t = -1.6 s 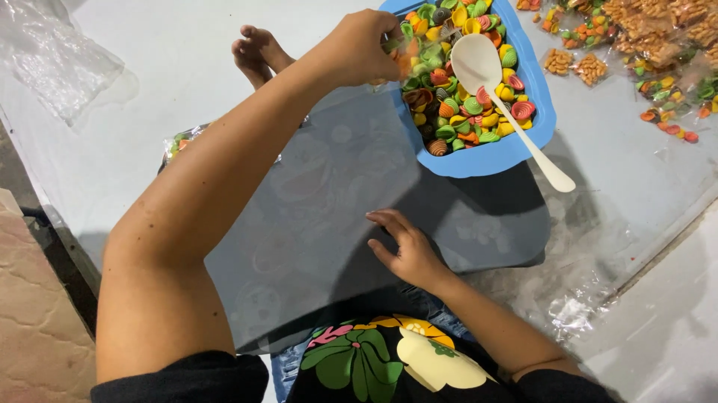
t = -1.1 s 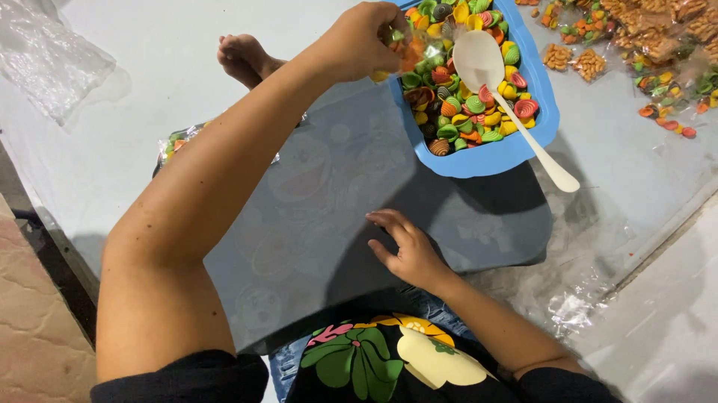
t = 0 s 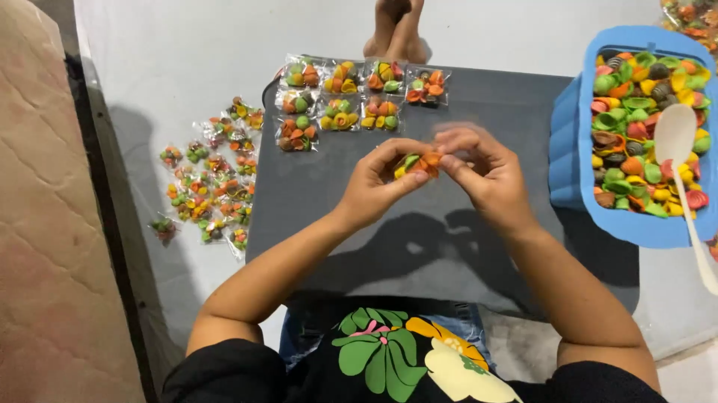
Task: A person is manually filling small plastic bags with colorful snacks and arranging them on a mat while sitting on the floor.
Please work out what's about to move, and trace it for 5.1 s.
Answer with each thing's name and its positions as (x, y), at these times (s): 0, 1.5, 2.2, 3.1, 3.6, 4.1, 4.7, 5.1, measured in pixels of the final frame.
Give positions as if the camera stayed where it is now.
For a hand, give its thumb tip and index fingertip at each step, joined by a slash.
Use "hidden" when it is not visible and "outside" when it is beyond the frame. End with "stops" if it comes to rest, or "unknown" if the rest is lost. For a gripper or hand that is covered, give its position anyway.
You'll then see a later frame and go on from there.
small clear bag of mostly orange snacks: (418, 165) (405, 163) (397, 152) (407, 144) (435, 116) (426, 118) (419, 119) (419, 119)
left hand: (431, 179)/(431, 151) (384, 147)/(384, 137) (395, 160)/(387, 138) (399, 157)/(378, 115) (390, 151)/(375, 119) (390, 148)/(379, 117) (402, 153)/(404, 127) (401, 162)/(406, 146)
right hand: (440, 159)/(441, 150) (418, 146)/(417, 140) (440, 139)/(421, 128) (407, 152)/(414, 123) (440, 125)/(468, 90) (432, 123)/(443, 107) (532, 339)/(509, 307) (710, 325)/(716, 318)

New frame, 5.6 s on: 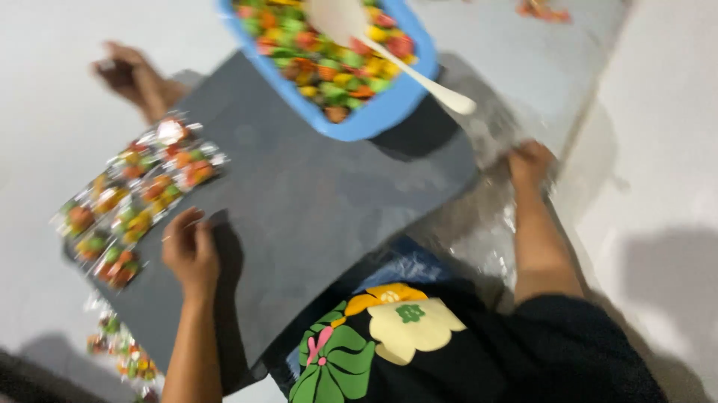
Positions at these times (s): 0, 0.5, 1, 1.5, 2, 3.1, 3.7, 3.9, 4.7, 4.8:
small clear bag for mixed-color snacks: hidden hidden (185, 232) (180, 231) (168, 236) (177, 213) (176, 211) (182, 216) (176, 200) (174, 195)
left hand: (201, 223)/(193, 209) (221, 239)/(196, 220) (196, 252)/(160, 223) (174, 236)/(167, 212) (189, 242)/(159, 220) (166, 240)/(168, 228) (180, 239)/(177, 228) (188, 239)/(165, 222) (152, 237)/(144, 231) (156, 236)/(150, 233)
right hand: (517, 153)/(523, 142) (572, 94)/(552, 84) (194, 207)/(192, 212) (214, 244)/(197, 203) (168, 247)/(155, 228) (177, 209)/(149, 183) (181, 215)/(161, 193) (189, 211)/(184, 208) (192, 206)/(181, 205) (189, 202)/(176, 206)

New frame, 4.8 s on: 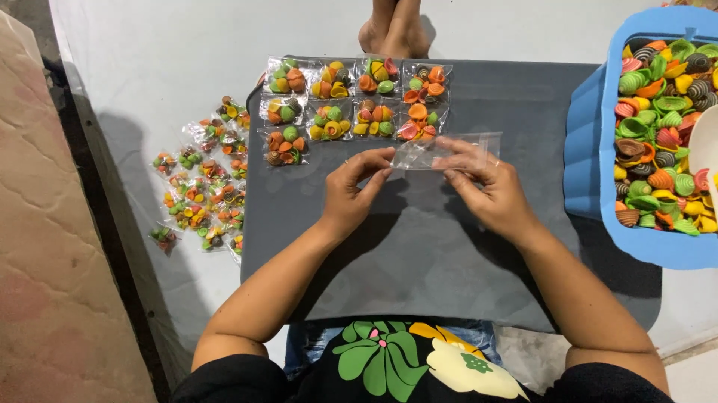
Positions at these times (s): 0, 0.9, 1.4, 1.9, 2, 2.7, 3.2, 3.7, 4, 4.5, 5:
small clear bag for mixed-color snacks: (443, 154) (419, 190) (416, 191) (404, 178) (406, 177) (404, 172) (408, 176) (407, 177) (406, 176) (410, 178) (415, 190)
white plastic spoon: (712, 188) (712, 188) (712, 188) (712, 188) (712, 188) outside outside outside outside outside outside
left hand: (389, 169)/(389, 164) (412, 210)/(423, 176) (408, 207)/(425, 176) (391, 185)/(419, 171) (392, 184)/(419, 170) (391, 179)/(417, 166) (396, 182)/(420, 169) (397, 183)/(420, 170) (396, 184)/(419, 170) (399, 185)/(422, 171) (405, 193)/(429, 179)
right hand: (449, 170)/(437, 164) (440, 205)/(417, 186) (446, 208)/(429, 176) (671, 261)/outside (665, 265)/outside outside outside outside outside outside outside

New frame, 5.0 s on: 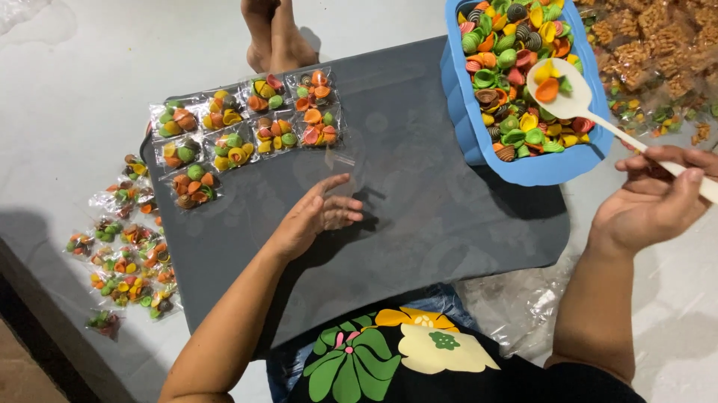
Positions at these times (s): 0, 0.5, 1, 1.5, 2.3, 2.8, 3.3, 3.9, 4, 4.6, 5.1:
small clear bag for mixed-color snacks: (334, 191) (342, 196) (334, 200) (316, 220) (323, 187) (277, 175) (284, 180) (286, 170) (286, 168) (301, 174) (307, 177)
white plastic spoon: (615, 131) (498, 160) (413, 182) (404, 196) (400, 178) (392, 179) (370, 193) (369, 193) (368, 193) (503, 173) (649, 109)
left hand: (321, 197)/(348, 177) (318, 198)/(354, 180) (309, 196)/(349, 176) (304, 205)/(341, 180) (315, 196)/(328, 184) (261, 185)/(280, 161) (257, 187)/(278, 172) (251, 179)/(286, 165) (259, 175)/(288, 157) (301, 188)/(304, 162) (302, 186)/(309, 164)
right hand: (697, 174)/(694, 154) (599, 178)/(592, 156) (483, 224)/(485, 209) (353, 226)/(328, 182) (345, 189)/(345, 175) (326, 204)/(337, 167) (319, 206)/(324, 201) (319, 203)/(328, 201) (314, 210)/(314, 194) (595, 164)/(570, 143) (714, 134)/(695, 109)

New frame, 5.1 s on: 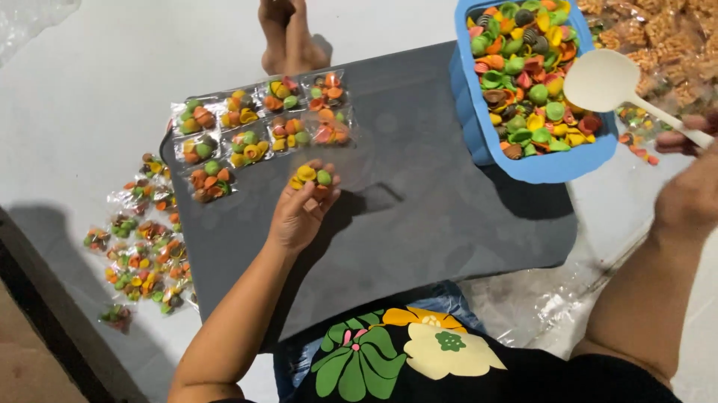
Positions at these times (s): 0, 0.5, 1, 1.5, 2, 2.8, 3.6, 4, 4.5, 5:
small clear bag for mixed-color snacks: (316, 177) (316, 178) (320, 178) (331, 183) (329, 178) (298, 177) (305, 181) (314, 180) (324, 181) (331, 186)
white plastic spoon: (660, 113) (633, 103) (651, 109) (549, 117) (433, 158) (442, 213) (416, 141) (424, 143) stops
left hand: (311, 185)/(318, 164) (311, 188)/(318, 160) (315, 187)/(324, 158) (322, 190)/(336, 164) (322, 189)/(336, 164) (293, 182)/(299, 164) (300, 188)/(307, 169) (314, 183)/(310, 170) (333, 192)/(320, 171) (335, 189)/(331, 177)
right hand: outside/(706, 113) (710, 107)/(681, 98) outside/(705, 113) (661, 107)/(629, 95) (493, 192)/(478, 163) (479, 282)/(477, 247) (412, 188)/(405, 173) (384, 209)/(386, 171) (340, 192)/(336, 172) (338, 189)/(334, 174)

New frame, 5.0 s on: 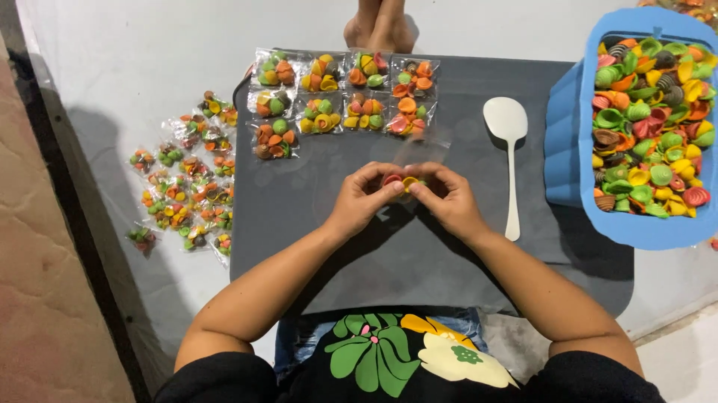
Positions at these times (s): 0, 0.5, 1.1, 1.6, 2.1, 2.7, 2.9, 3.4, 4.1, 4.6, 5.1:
small clear bag for mixed-color snacks: (402, 181) (404, 181) (408, 185) (406, 186) (409, 189) (412, 193) (411, 195) (407, 183) (429, 170) (405, 157) (334, 141)
left hand: (406, 186)/(404, 173) (402, 182)/(401, 161) (396, 177)/(403, 166) (393, 172)/(391, 166) (394, 175)/(392, 167) (385, 169)/(397, 172) (390, 172)/(392, 175) (398, 179)/(386, 162) (401, 178)/(390, 151) (404, 172)/(397, 153) (274, 108)/(244, 76)
right hand: (408, 187)/(408, 170) (419, 178)/(416, 172) (421, 176)/(416, 172) (424, 172)/(418, 167) (427, 174)/(429, 165) (430, 182)/(428, 174) (433, 185)/(427, 177) (457, 172)/(444, 157) (423, 178)/(437, 159) (411, 173)/(423, 139) (347, 145)/(351, 108)

